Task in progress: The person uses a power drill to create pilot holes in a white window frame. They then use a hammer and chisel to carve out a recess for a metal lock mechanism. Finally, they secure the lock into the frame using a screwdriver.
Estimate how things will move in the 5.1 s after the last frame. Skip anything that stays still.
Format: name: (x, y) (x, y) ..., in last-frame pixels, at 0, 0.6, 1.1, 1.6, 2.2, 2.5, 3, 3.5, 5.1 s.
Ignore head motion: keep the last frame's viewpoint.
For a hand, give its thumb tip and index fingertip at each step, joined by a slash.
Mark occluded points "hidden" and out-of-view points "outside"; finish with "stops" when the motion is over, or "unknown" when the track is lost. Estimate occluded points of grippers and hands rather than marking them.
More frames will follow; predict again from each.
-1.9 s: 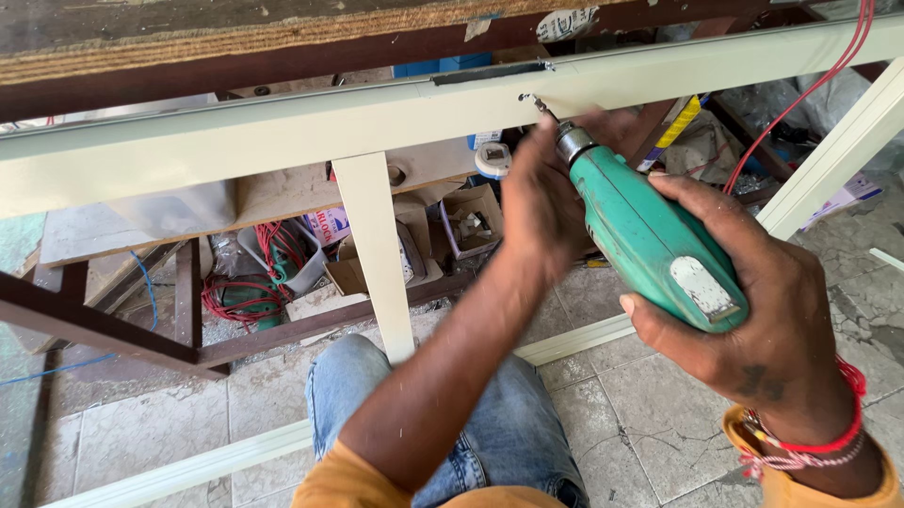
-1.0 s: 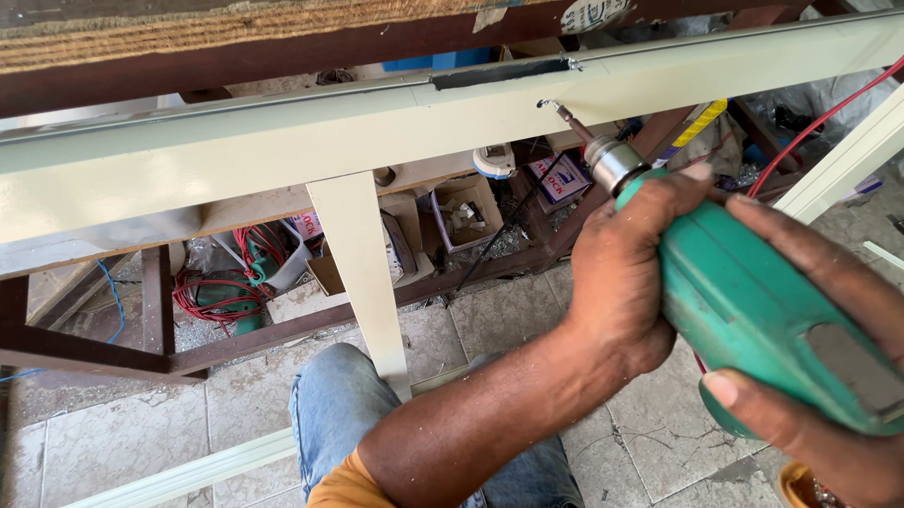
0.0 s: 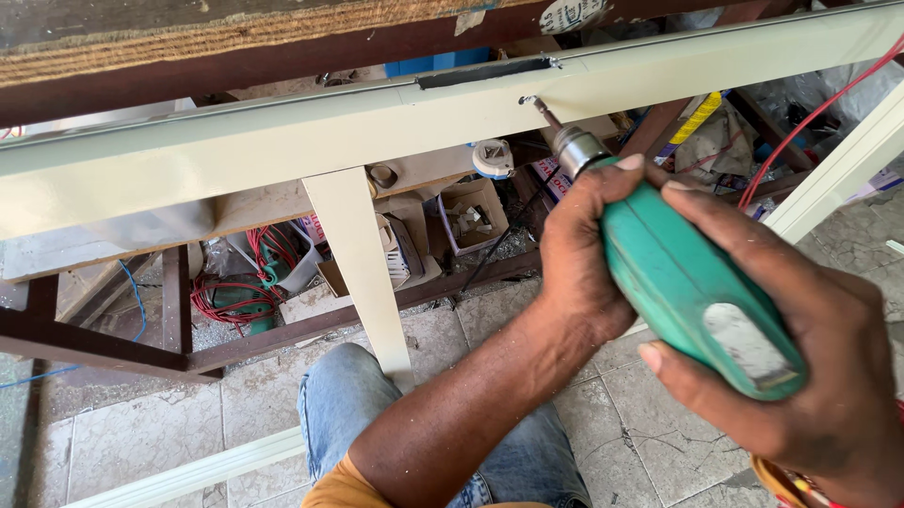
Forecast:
green power drill with red cord: (675, 268) (703, 279) (728, 314) outside outside outside outside stops
flat orange chisel blade: hidden hidden hidden outside outside outside outside (567, 156) outside
left hand: (627, 169)/(657, 181) (627, 164)/(652, 168) (564, 181)/(549, 147) (541, 97)/(546, 88) outside unknown
right hand: (661, 349)/(691, 193) (685, 353)/(703, 199) (717, 349)/(709, 207) (880, 361)/(866, 191) outside unknown

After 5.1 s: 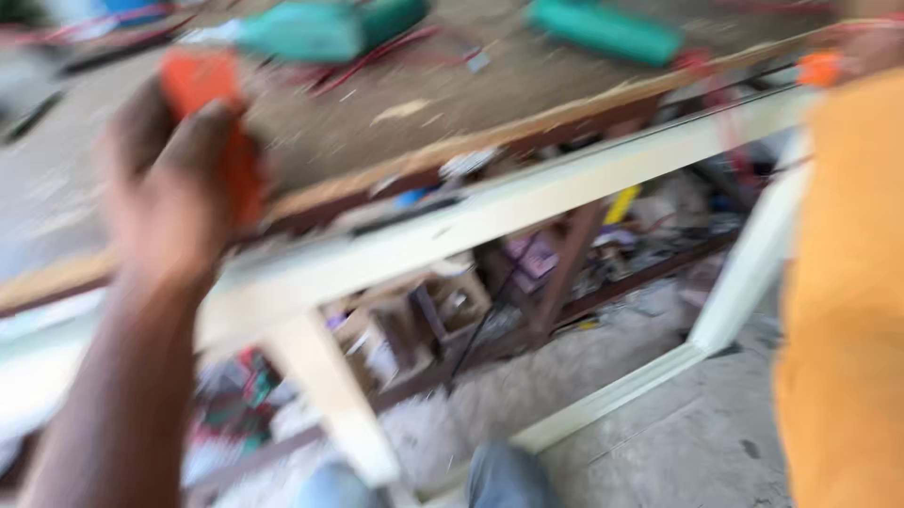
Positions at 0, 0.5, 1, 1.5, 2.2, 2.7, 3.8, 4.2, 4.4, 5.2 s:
flat orange chisel blade: (215, 130) (190, 302) outside (483, 417) (451, 350) (436, 346) (448, 324) (450, 330) (450, 327) (445, 324)
wooden-handled hammer: hidden (672, 361) (612, 331) (541, 243) (535, 216) (524, 209) (622, 299) (689, 284) (688, 292) (626, 304)
left hand: (203, 112)/(223, 105) (196, 214)/(229, 175) (562, 452)/(575, 438) (476, 335)/(479, 281) (460, 276)/(477, 240) (454, 272)/(473, 238) (480, 259)/(487, 238) (483, 261)/(486, 234) (480, 261)/(485, 233) (475, 261)/(478, 233)
right hand: (777, 1)/(770, 2) (649, 399)/(632, 389) (616, 423)/(596, 433) (542, 333)/(541, 344) (525, 268)/(519, 278) (520, 258)/(516, 274) (636, 375)/(622, 358) (645, 369)/(632, 351) (647, 373)/(627, 356) (623, 374)/(601, 365)

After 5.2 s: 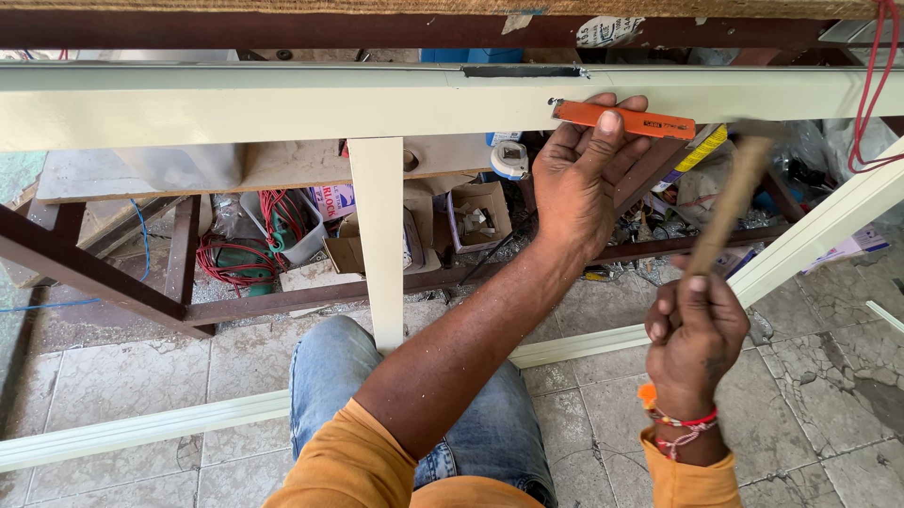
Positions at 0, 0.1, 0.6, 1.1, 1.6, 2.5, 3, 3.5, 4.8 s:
flat orange chisel blade: (624, 120) (623, 121) (622, 122) (624, 121) (602, 135) (618, 141) (606, 147) (597, 148) (616, 135)
wooden-handled hammer: (729, 209) (734, 218) (699, 207) (747, 216) (754, 231) (751, 126) (719, 136) (710, 141) (699, 238)
left hand: (608, 121)/(610, 102) (610, 121)/(612, 103) (611, 123)/(612, 103) (608, 121)/(610, 103) (596, 131)/(599, 107) (619, 155)/(621, 129) (611, 154)/(610, 120) (610, 152)/(606, 120) (620, 134)/(612, 105)
right hand: (700, 274)/(678, 265) (688, 274)/(666, 267) (689, 277)/(667, 269) (696, 280)/(674, 272) (706, 287)/(683, 281) (638, 180)/(647, 176) (627, 180)/(639, 174) (619, 188)/(631, 182) (657, 284)/(620, 289)

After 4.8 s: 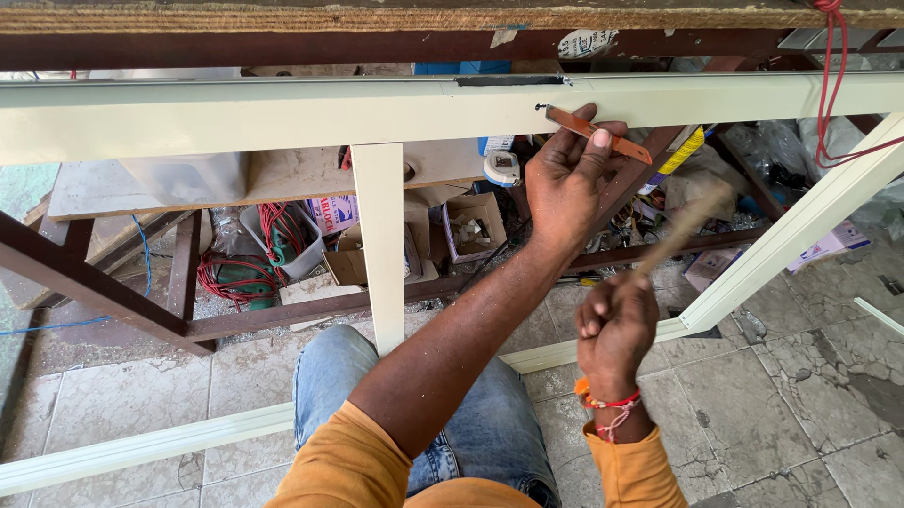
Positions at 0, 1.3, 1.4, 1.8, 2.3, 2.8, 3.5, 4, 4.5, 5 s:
flat orange chisel blade: (599, 135) (602, 125) (601, 124) (601, 122) (599, 121) (602, 207) (574, 222) (550, 156) (543, 159) (542, 157)
wooden-handled hammer: (681, 230) (673, 213) (702, 216) (713, 211) (692, 204) (690, 221) (698, 191) (673, 129) (673, 174) (608, 261)
left hand: (602, 134)/(594, 108) (606, 123)/(597, 99) (604, 122)/(595, 98) (604, 120)/(594, 98) (600, 120)/(594, 101) (607, 197)/(623, 188) (547, 174)/(558, 192) (551, 132)/(564, 143) stops
right hand: (644, 275)/(610, 282) (659, 261)/(627, 269) (667, 259)/(633, 267) (669, 258)/(637, 268) (669, 256)/(634, 269) (664, 269)/(637, 274) (596, 239)/(605, 242) (571, 179)/(578, 184) (621, 223)/(604, 211) (632, 262)/(657, 243)

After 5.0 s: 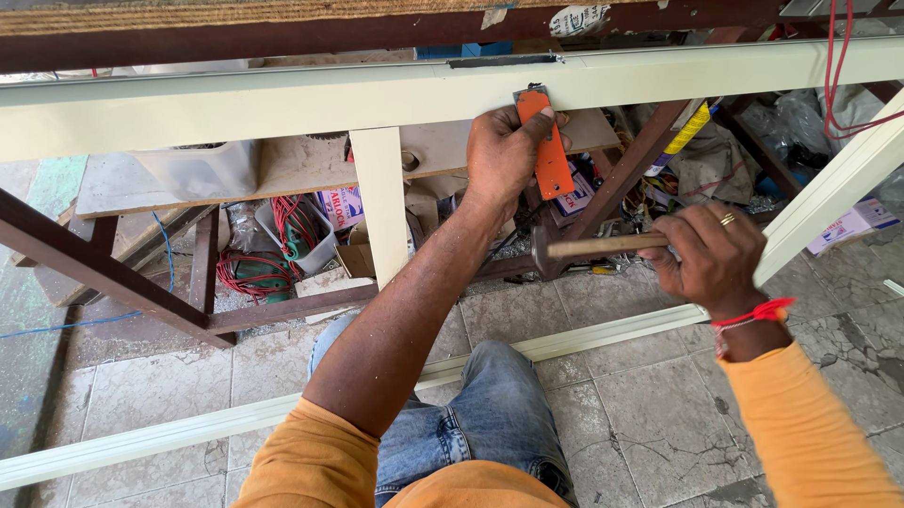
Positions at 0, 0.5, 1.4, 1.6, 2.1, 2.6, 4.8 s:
flat orange chisel blade: (544, 143) (545, 144) (544, 144) (545, 143) (546, 140) (592, 219) outside
wooden-handled hammer: (614, 246) (627, 240) (611, 248) (618, 229) (640, 195) (679, 193) outside
left hand: (549, 112)/(560, 124) (548, 110)/(558, 124) (551, 112)/(561, 125) (550, 111)/(560, 123) (550, 110)/(561, 119) (604, 196)/(607, 193) (538, 99)/(542, 66)
right hand: (638, 246)/(664, 226) (666, 215)/(697, 218) (637, 232)/(676, 208) (649, 219)/(686, 201) (650, 213)/(688, 200) (616, 236)/(614, 232) unknown

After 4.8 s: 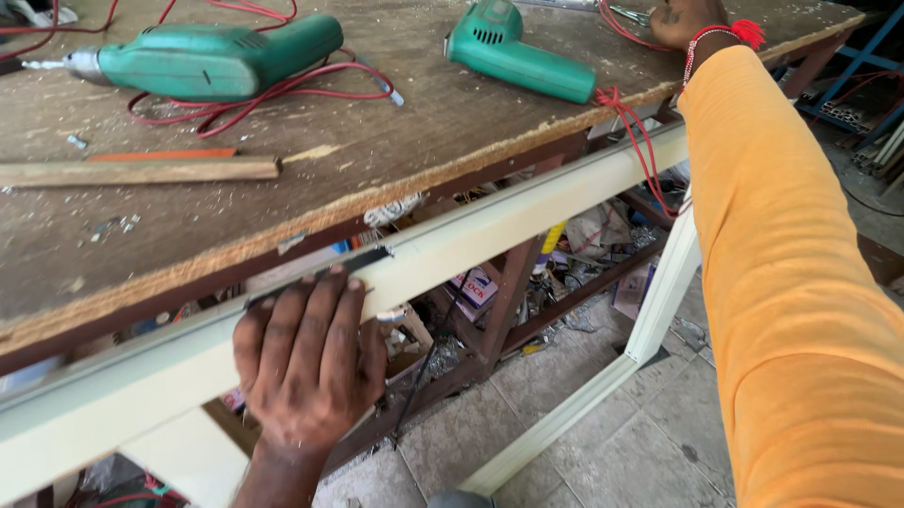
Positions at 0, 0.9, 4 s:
left hand: (361, 312)/(350, 282) (370, 323)/(351, 290) (238, 393)/(214, 319)

